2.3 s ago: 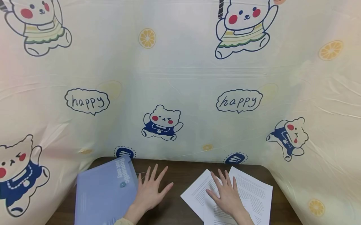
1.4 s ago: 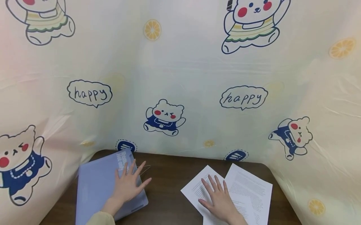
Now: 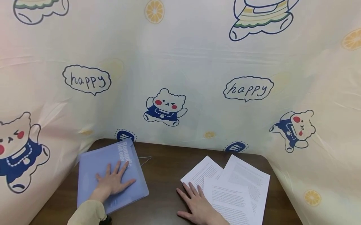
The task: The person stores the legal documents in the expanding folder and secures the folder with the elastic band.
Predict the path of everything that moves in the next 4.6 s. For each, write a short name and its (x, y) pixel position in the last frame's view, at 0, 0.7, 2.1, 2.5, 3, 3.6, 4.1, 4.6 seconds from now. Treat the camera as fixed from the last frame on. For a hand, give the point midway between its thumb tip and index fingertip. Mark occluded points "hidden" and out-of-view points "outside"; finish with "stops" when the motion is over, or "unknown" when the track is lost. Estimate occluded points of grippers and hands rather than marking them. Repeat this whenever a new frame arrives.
blue plastic expanding folder: (110, 177) (119, 180) hidden hidden (133, 188) (134, 188) (135, 189) (139, 194)
left hand: (125, 171) (135, 178) unknown
right hand: (171, 201) (161, 208) (154, 212) stops

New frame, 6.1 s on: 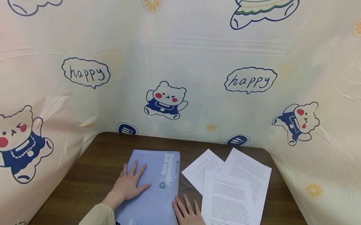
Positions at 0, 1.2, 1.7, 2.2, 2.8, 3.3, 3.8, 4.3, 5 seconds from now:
left hand: (142, 176) (147, 175) (167, 172) (173, 180) (172, 178) (171, 175) (171, 171) (168, 169) (167, 165)

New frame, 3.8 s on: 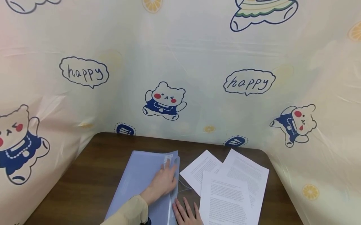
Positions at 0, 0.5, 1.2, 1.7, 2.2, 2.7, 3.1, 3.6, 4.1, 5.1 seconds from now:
left hand: (169, 172) (166, 169) (165, 166) (161, 165) (154, 161) (145, 158) (140, 156) (133, 155) stops
right hand: (163, 219) (165, 220) (165, 220) (164, 216) (164, 216) (164, 217) (164, 216) (164, 216) (166, 217) (183, 207)

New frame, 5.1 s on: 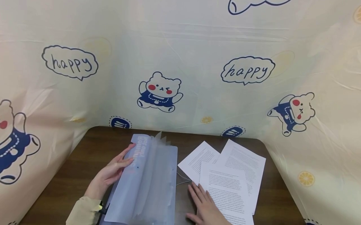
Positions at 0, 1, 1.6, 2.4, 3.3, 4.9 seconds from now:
right hand: (181, 200) (239, 185) (252, 202) (242, 212) (244, 209) (247, 196)

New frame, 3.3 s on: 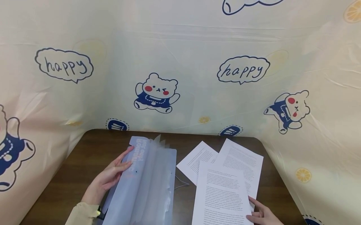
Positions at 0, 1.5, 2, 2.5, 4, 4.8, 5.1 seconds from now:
white printed document sheet: (222, 194) (222, 192) (219, 188) (214, 185) (180, 183) (174, 181) (171, 181)
right hand: (243, 208) (246, 195) (243, 188) (236, 183) (198, 173) (194, 169) (189, 170)

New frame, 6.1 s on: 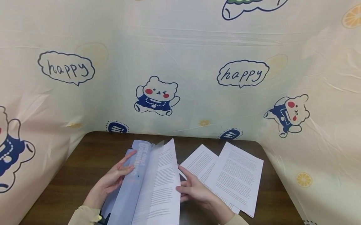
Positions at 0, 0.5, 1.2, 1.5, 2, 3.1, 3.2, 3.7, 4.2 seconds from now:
white printed document sheet: (160, 186) (159, 186) (159, 187) (156, 187) (153, 187) stops
right hand: (170, 177) (169, 177) (169, 178) (165, 178) (159, 183) (157, 188) (158, 187) (169, 183) (193, 178)

